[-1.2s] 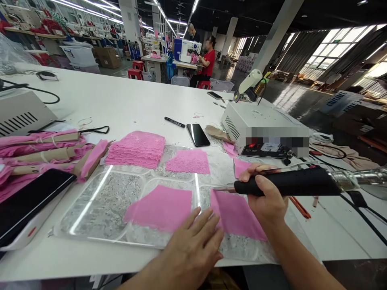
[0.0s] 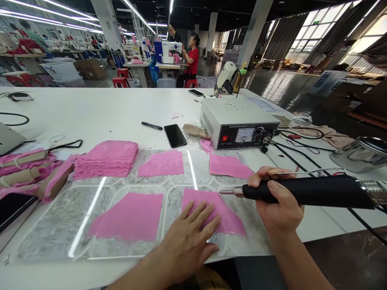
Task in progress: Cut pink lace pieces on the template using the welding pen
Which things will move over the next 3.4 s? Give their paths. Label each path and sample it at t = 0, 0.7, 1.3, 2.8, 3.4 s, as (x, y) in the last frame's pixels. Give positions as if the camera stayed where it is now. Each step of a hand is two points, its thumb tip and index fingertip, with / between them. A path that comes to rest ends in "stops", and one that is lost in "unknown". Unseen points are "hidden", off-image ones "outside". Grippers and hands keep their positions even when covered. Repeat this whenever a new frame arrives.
black welding pen: (310, 192) (299, 189) (286, 190) (237, 180) (237, 186)
left hand: (220, 248)/(222, 219) (220, 247)/(223, 220) (223, 255)/(221, 223) (188, 256)/(191, 237) (187, 257)/(190, 238)
right hand: (269, 182)/(271, 178) (264, 180)/(265, 177) (263, 183)/(265, 177) (212, 180)/(212, 176) (211, 188)/(211, 184)

